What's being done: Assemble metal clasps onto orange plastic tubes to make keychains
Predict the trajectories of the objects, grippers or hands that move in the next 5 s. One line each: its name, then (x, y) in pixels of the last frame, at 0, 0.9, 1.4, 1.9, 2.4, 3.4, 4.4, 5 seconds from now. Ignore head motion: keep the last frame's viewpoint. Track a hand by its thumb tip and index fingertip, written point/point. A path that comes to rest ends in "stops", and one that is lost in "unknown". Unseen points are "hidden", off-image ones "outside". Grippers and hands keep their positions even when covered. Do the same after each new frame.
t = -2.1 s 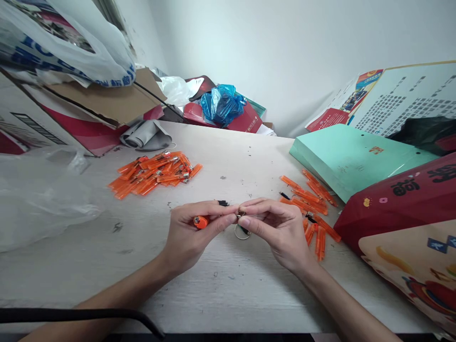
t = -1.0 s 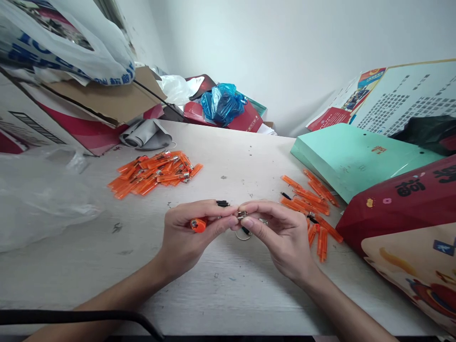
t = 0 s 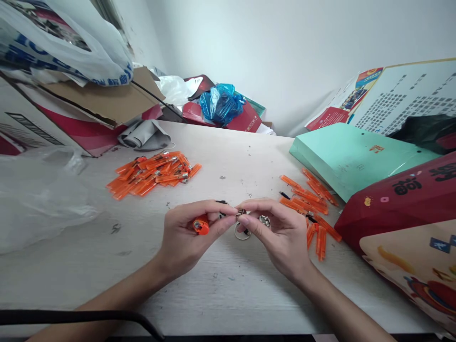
orange plastic tube: (201, 226) (208, 228) (204, 214) (214, 209) (211, 208) (207, 238) (210, 242) (215, 242)
left hand: (229, 217)/(234, 216) (233, 218)/(235, 218) (228, 208)/(232, 207) (238, 208)/(226, 229) (238, 209)/(240, 224) (234, 217)/(234, 218) (229, 216)/(236, 216) (228, 219)/(236, 221)
right hand: (240, 221)/(239, 212) (234, 222)/(234, 213) (237, 219)/(239, 203) (239, 218)/(243, 198) (241, 219)/(243, 197) (246, 217)/(243, 194) (243, 215)/(234, 214) (241, 220)/(232, 216)

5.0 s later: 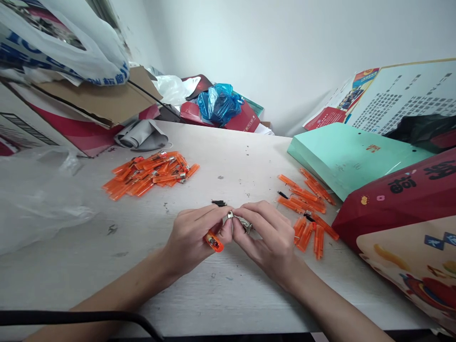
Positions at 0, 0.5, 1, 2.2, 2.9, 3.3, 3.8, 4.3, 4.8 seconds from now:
orange plastic tube: (213, 242) (213, 245) (213, 249) (208, 255) (201, 258) (201, 261) (201, 260) (202, 254) (198, 237)

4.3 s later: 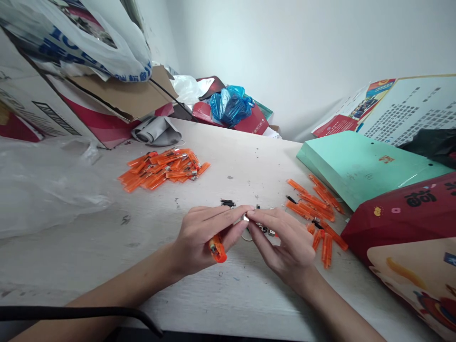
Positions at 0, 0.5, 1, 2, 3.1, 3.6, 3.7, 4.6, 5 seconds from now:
orange plastic tube: (217, 249) (213, 232) (216, 213) hidden (229, 233) (231, 231) (231, 230) (237, 221) (234, 214)
small metal clasp: (245, 218) (247, 215) (248, 216) (243, 228) (239, 233) (238, 228) (238, 227) (245, 213) (254, 207)
left hand: (241, 220)/(255, 215) (244, 218)/(254, 217) (246, 211)/(243, 232) unknown
right hand: (252, 224)/(247, 217) (252, 221)/(247, 211) (246, 224)/(248, 219) (244, 236)/(242, 233) (243, 236)/(231, 230) (246, 234)/(234, 230) (244, 233)/(234, 227) (244, 220)/(243, 217) (251, 214)/(251, 210)

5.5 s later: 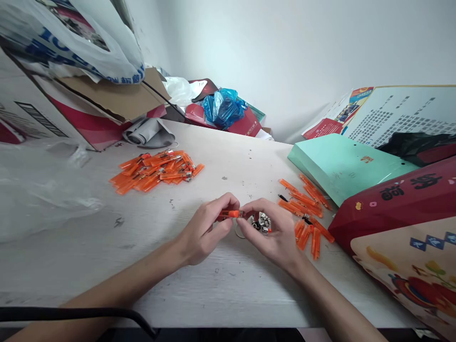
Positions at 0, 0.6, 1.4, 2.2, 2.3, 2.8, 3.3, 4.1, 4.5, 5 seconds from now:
orange plastic tube: (229, 215) (226, 223) (224, 229) (234, 224) (236, 219) (238, 221) (238, 221) (243, 221) (256, 209) (268, 177)
small metal clasp: (242, 214) (234, 223) (231, 226) (245, 213) (248, 213) (246, 222) (243, 220) (247, 208) (263, 200) (267, 171)
left hand: (233, 221)/(235, 222) (241, 226)/(227, 231) (235, 229)/(229, 231) (239, 202)/(241, 227) (239, 201)/(239, 223) (242, 204)/(248, 224) (242, 209)/(239, 230) (243, 199)/(254, 230) (239, 197)/(248, 211) (218, 165)/(219, 164)
right hand: (241, 221)/(239, 217) (239, 231)/(233, 228) (235, 233)/(231, 228) (239, 220)/(236, 214) (240, 220)/(236, 214) (243, 227)/(238, 222) (241, 226)/(235, 221) (239, 220)/(237, 223) (252, 209)/(250, 213) (269, 166)/(267, 185)

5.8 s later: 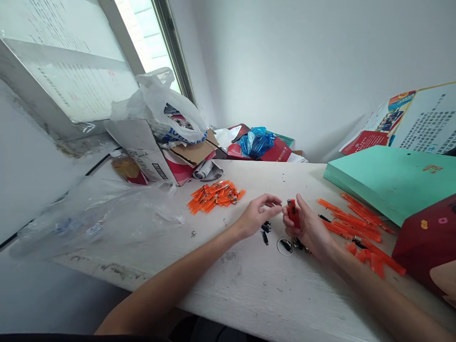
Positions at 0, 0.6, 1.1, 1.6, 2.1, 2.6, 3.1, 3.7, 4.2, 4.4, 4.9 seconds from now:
orange plastic tube: (293, 213) (226, 175) (219, 184) hidden hidden hidden hidden hidden hidden hidden hidden
orange plastic tube: (329, 206) (329, 206) (329, 206) (329, 206) (329, 206) (330, 205) (330, 203) (301, 202) stops
orange plastic tube: (352, 201) (352, 201) (352, 201) (352, 201) (352, 201) hidden hidden (347, 194) (333, 196) (332, 196) (316, 204)
small black insert: (293, 225) (292, 218) (292, 213) (292, 216) (295, 213) (321, 194) hidden hidden hidden hidden hidden
left hand: (279, 206)/(280, 205) (233, 175)/(231, 174) (225, 185)/(222, 185) (228, 184)/(223, 182) (280, 230)/(278, 215) (283, 236)/(283, 218) (283, 237)/(286, 211) (283, 237)/(285, 211) (282, 235)/(284, 212) stops
right hand: (295, 194)/(288, 215) (282, 221)/(278, 222) (295, 217)/(292, 214) (293, 218)/(291, 220) (293, 216)/(294, 220) (322, 189)/(320, 195) (334, 195)/(336, 199) (349, 192)/(351, 192) (337, 191)/(337, 192) (336, 191)/(336, 193) (321, 197)/(319, 198)

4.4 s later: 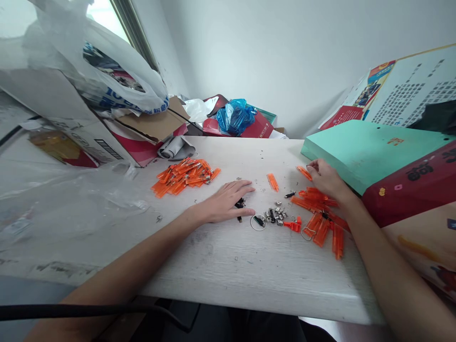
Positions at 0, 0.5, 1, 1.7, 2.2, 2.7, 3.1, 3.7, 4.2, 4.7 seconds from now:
orange plastic tube: (305, 173) (290, 182) (290, 182) (290, 181) (290, 179) (290, 179) (263, 180) (240, 190) (228, 192) (231, 195)
small black insert: hidden hidden hidden (299, 177) (294, 178) (296, 177) (277, 179) (271, 178) (262, 183) (253, 183)
left hand: (253, 214)/(258, 192) (254, 211)/(257, 192) (254, 210)/(256, 192) (253, 209)/(256, 192) (253, 209)/(256, 192) (253, 209)/(256, 193) (253, 189)/(253, 174) (243, 184)/(242, 182) (235, 172)/(241, 189) (240, 181)/(243, 193)
right hand: (309, 168)/(309, 170) (295, 174)/(293, 176) (297, 170)/(290, 171) (288, 179)/(286, 178) (289, 181)/(286, 179) (290, 179)/(286, 175) (269, 183)/(265, 177) (266, 181)/(258, 177) (262, 189)/(260, 185) (259, 189)/(255, 186)

